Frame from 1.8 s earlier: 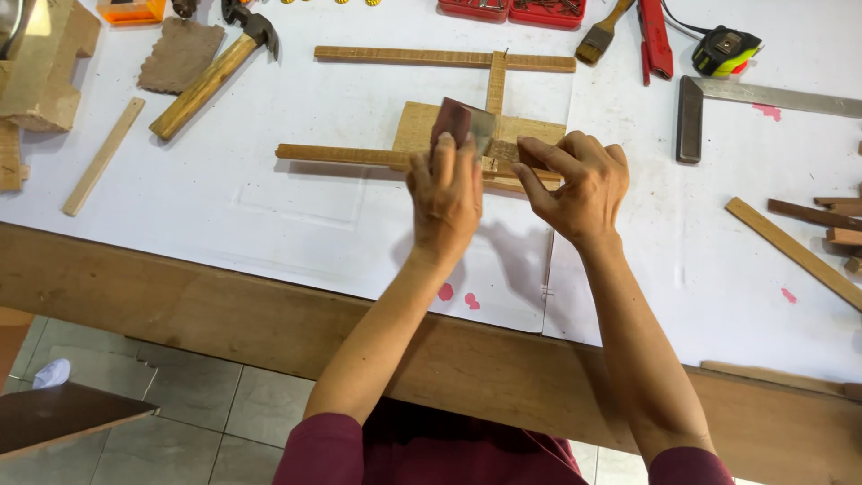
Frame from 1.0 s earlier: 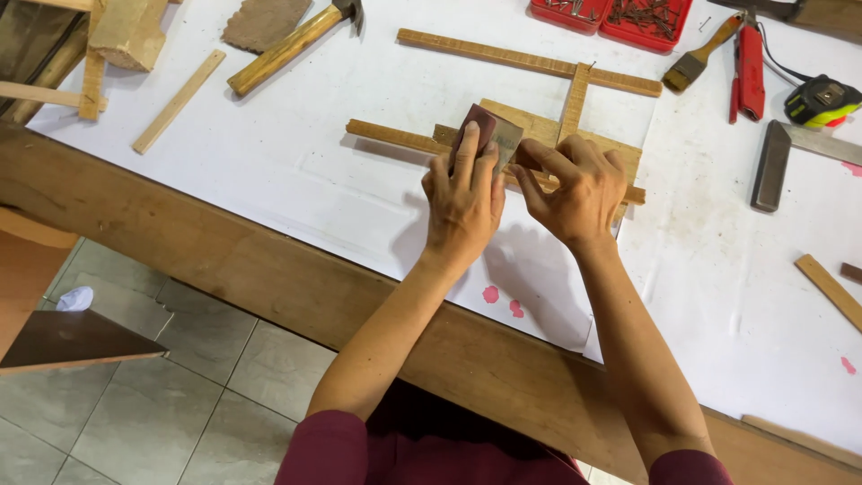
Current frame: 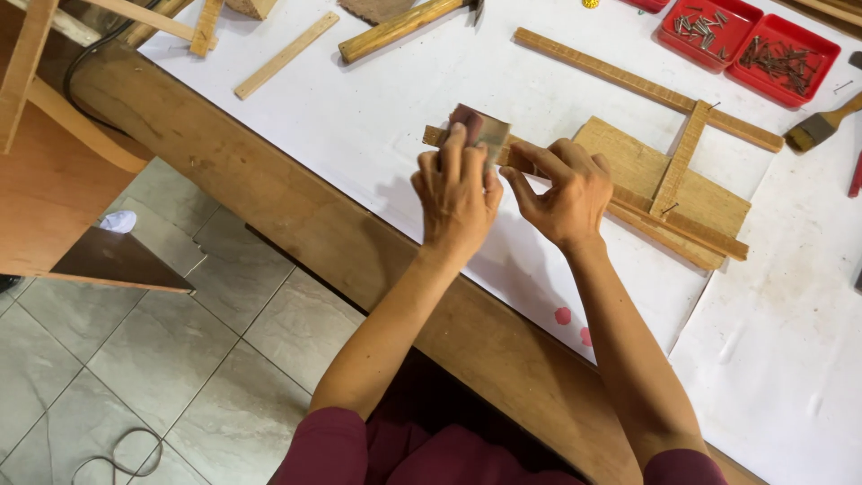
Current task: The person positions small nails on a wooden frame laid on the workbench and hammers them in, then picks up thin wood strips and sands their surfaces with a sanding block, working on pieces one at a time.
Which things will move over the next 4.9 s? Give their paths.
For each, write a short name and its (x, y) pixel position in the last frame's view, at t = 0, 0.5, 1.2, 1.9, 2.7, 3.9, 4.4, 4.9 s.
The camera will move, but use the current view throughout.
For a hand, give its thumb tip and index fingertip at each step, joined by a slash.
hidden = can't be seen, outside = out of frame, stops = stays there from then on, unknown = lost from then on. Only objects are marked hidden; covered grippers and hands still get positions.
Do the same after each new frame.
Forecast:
folded maroon sandpaper block: (477, 137) (449, 131) (389, 132) (363, 136) (394, 132) (416, 115) (396, 129) (430, 112)
thin pale wood strip: (486, 150) (447, 139) (386, 140) (365, 144) (389, 125) (371, 121) (396, 123) (385, 121)
left hand: (491, 175)/(481, 157) (464, 168)/(453, 147) (413, 164)/(398, 143) (369, 157)/(336, 126) (354, 163)/(345, 133) (326, 142)/(325, 146) (362, 152)/(356, 123) (365, 148)/(345, 119)
right hand: (507, 169)/(518, 148) (472, 157)/(478, 132) (419, 153)/(417, 133) (397, 159)/(373, 131) (401, 146)/(371, 121) (420, 129)/(397, 100) (406, 142)/(374, 116) (434, 131)/(411, 98)

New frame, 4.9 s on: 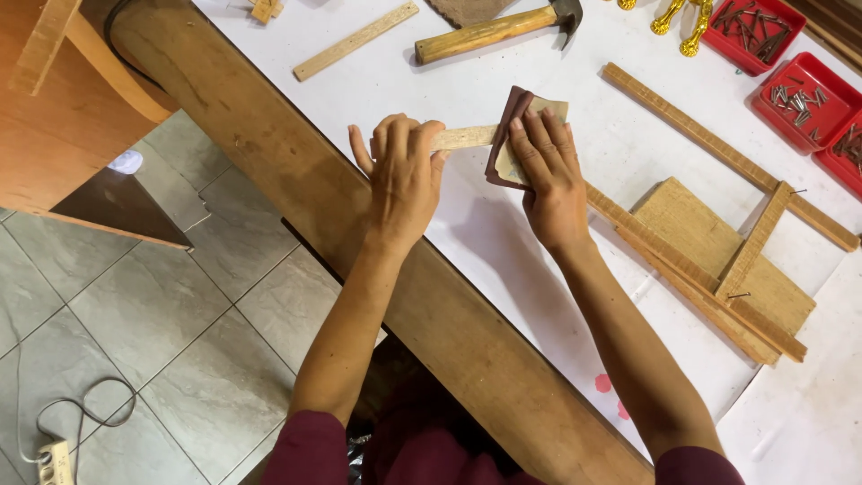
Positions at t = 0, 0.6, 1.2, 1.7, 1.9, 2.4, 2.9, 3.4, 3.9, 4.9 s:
folded maroon sandpaper block: (527, 139) (559, 146) (589, 160) (614, 177) (641, 185) (664, 205) (729, 234) (695, 226) (601, 177) (386, 63)
thin pale wood strip: (477, 136) (511, 142) (548, 152) (574, 166) (588, 168) (645, 197) (668, 210) (676, 220) (587, 173) (391, 66)
left hand: (444, 158)/(438, 125) (480, 158)/(481, 128) (521, 166)/(527, 136) (553, 176)/(563, 148) (563, 178)/(573, 150) (606, 194)/(633, 173) (643, 212)/(661, 187) (638, 215)/(666, 193) (546, 186)/(566, 152) (360, 99)/(352, 72)
right hand: (522, 157)/(512, 120) (557, 168)/(547, 129) (585, 179)/(578, 142) (606, 195)/(606, 158) (634, 203)/(635, 163) (661, 222)/(659, 182) (718, 260)/(733, 211) (690, 242)/(701, 205) (606, 193)/(597, 159) (412, 89)/(373, 52)

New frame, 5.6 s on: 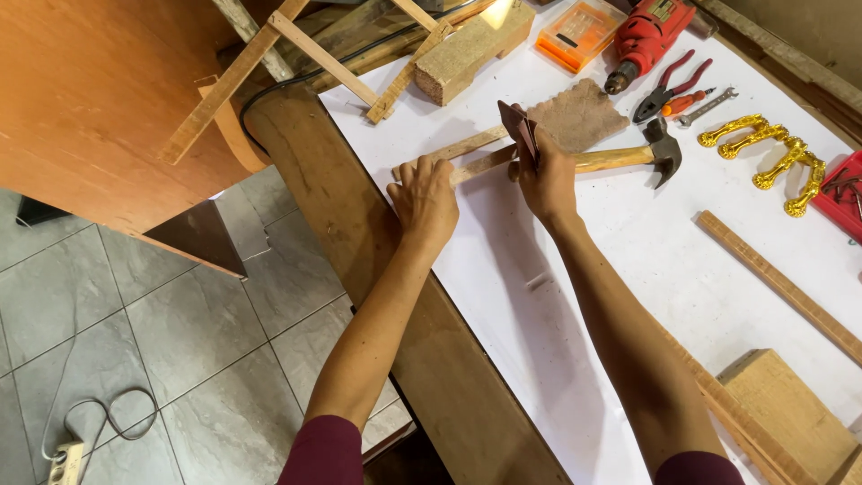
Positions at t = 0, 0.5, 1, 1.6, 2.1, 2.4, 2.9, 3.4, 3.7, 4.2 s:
folded maroon sandpaper block: (519, 133) (537, 137) (566, 164) (689, 260) (821, 370) outside outside outside outside outside
left hand: (448, 191)/(449, 172) (460, 194)/(458, 164) (544, 210)/(559, 132) (653, 286)/(714, 229) (752, 381)/outside (834, 457)/outside outside outside outside outside
right hand: (519, 137)/(514, 128) (537, 141)/(533, 130) (567, 180)/(564, 164) (681, 274)/(683, 261) (811, 385)/(827, 372) outside outside outside outside outside

